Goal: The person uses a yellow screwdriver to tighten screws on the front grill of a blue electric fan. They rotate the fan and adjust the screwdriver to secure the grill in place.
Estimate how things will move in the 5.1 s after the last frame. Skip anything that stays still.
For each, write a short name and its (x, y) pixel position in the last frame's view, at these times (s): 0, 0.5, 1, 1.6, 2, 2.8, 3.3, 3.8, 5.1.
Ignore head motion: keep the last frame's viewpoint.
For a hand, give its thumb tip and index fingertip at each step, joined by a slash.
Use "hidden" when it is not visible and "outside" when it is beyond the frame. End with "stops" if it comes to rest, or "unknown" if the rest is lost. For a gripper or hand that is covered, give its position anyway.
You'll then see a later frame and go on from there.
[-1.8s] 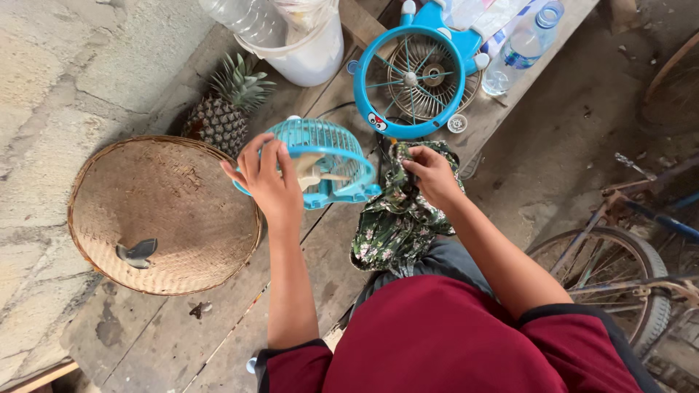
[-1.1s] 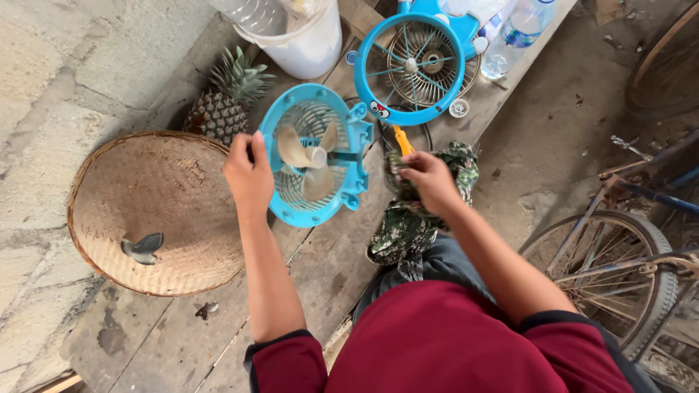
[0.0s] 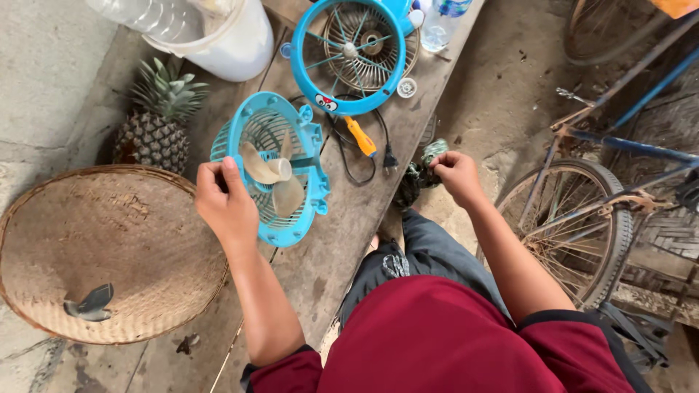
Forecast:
blue fan cage with blades: (270, 169) (276, 171) (276, 174) (301, 143) (299, 139) stops
green floral cloth: (421, 177) (425, 181) (379, 176) (418, 183) (424, 179) (426, 169) (466, 181) (601, 236) (643, 247)
left hand: (228, 158)/(231, 174) (236, 159)/(231, 172) (233, 163)/(230, 172) (289, 121)/(269, 113) (324, 131)/(262, 102) (382, 167)/(318, 131) (456, 175)/(457, 160) (656, 260)/(675, 215) (441, 167)/(430, 144)
right hand: (436, 167)/(434, 165) (431, 147)/(430, 141) (351, 140)/(347, 127) (415, 153)/(410, 142) (425, 146)/(419, 132) (434, 129)/(429, 111) (541, 142)/(551, 124) (635, 251)/(646, 236) (442, 150)/(445, 123)

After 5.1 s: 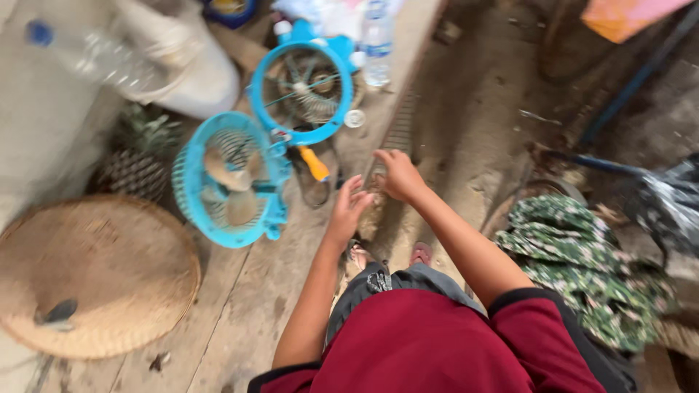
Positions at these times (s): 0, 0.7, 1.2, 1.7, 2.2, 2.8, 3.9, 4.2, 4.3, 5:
blue fan cage with blades: (232, 180) (232, 180) (237, 210) (239, 210) (239, 211) (225, 209) (230, 211) (231, 209) (231, 211) (245, 208)
yellow screwdriver: (313, 163) (334, 181) (290, 211) (284, 219) (279, 216) (280, 217) (286, 217) (288, 215) (285, 218) (296, 215)
left hand: (369, 197)/(361, 176) (234, 230)/(198, 225) (192, 229)/(187, 217) (196, 230)/(193, 218) (187, 230)/(186, 218) (157, 229)/(156, 216) (166, 228)/(169, 218) (166, 228)/(170, 218) (165, 229)/(169, 218) (194, 228)/(193, 215)
right hand: (378, 179)/(374, 155) (339, 200)/(338, 187) (292, 221)/(286, 206) (283, 230)/(278, 216) (280, 225)/(275, 211) (279, 226)/(275, 212) (282, 225)/(279, 212) (282, 224)/(280, 211) (282, 226)/(281, 212) (294, 222)/(291, 210)

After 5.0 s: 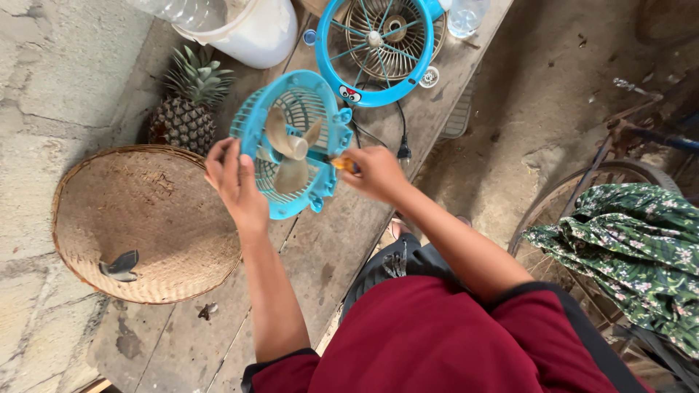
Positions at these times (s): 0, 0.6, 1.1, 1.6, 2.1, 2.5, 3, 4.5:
blue fan cage with blades: (291, 144) (303, 147) (304, 148) (302, 149) (302, 149) (302, 149) (302, 149) (309, 148)
yellow screwdriver: (343, 164) (374, 155) (396, 131) (398, 119) (433, 101) (599, 107) (412, 111) (381, 167)
left hand: (246, 155)/(245, 140) (272, 165)/(269, 150) (280, 164)/(267, 150) (304, 189)/(251, 176) (357, 203)/(332, 187) (467, 193)/(464, 155) (408, 193)/(393, 171) (282, 184)/(256, 176)
right hand: (343, 171)/(342, 157) (372, 163)/(372, 150) (404, 144)/(405, 131) (392, 159)/(391, 145) (413, 137)/(418, 133) (553, 125)/(561, 114) (409, 152)/(404, 133) (391, 181)/(386, 156)

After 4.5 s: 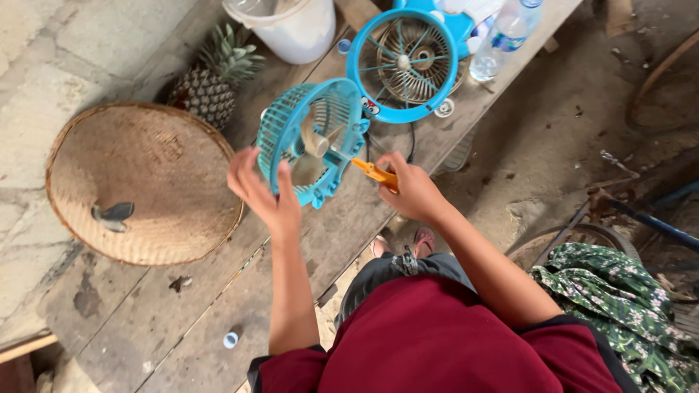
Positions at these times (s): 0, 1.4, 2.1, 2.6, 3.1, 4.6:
blue fan cage with blades: (311, 142) (300, 132) (295, 128) (296, 127) (298, 130) (292, 123)
yellow screwdriver: (375, 172) (331, 176) (346, 164) (342, 158) (313, 153) (316, 111)
left hand: (283, 163)/(260, 151) (239, 125)/(242, 120) (223, 117)/(230, 113) (224, 113)/(228, 106) (239, 107)/(243, 99) (235, 90)/(238, 85)
right hand: (381, 187)/(381, 163) (343, 192)/(340, 173) (354, 175)/(354, 158) (347, 172)/(346, 151) (325, 173)/(317, 149) (319, 122)/(322, 108)

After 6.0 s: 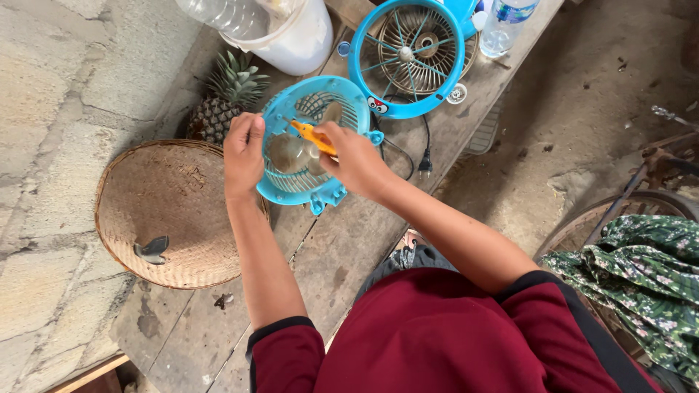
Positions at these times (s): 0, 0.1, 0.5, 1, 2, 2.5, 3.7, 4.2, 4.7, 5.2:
yellow screwdriver: (313, 136) (309, 139) (301, 133) (319, 141) (310, 139) (318, 149) (315, 149) stops
left hand: (261, 118)/(266, 123) (263, 118)/(266, 121) (262, 116)/(263, 122) (280, 121)/(278, 127) (282, 122)/(281, 127) (281, 128)/(280, 133) (281, 124)/(277, 129) (274, 121)/(273, 128) (262, 125)/(263, 132) (264, 128)/(266, 136)
right hand: (320, 159)/(319, 132) (316, 160)/(312, 133) (319, 160)/(305, 141) (323, 139)/(327, 142) (319, 161)/(322, 147) (323, 147)/(327, 163) (317, 163)/(322, 161) (313, 158)/(320, 155) (313, 145)/(308, 156) (315, 144)/(308, 154)

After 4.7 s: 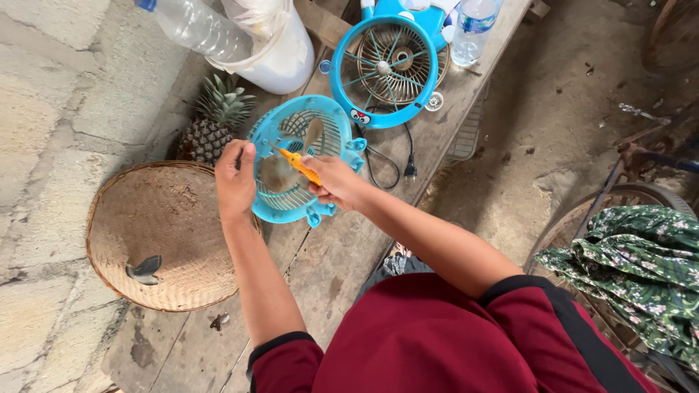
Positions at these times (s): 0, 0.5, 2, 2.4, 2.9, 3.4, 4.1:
yellow screwdriver: (300, 166) (302, 162) (310, 156) (314, 156) (319, 154) (309, 156) (308, 155)
left hand: (251, 143)/(253, 150) (254, 147)/(256, 154) (269, 140)/(268, 146) (267, 140)/(267, 145) (268, 139)/(268, 144) (273, 140)/(273, 144) (262, 146)/(264, 153)
right hand: (303, 161)/(298, 171) (304, 159)/(299, 169) (317, 171)/(317, 155) (317, 168)/(319, 149) (327, 167)/(324, 147) (322, 173)/(316, 151) (318, 159)/(321, 154)

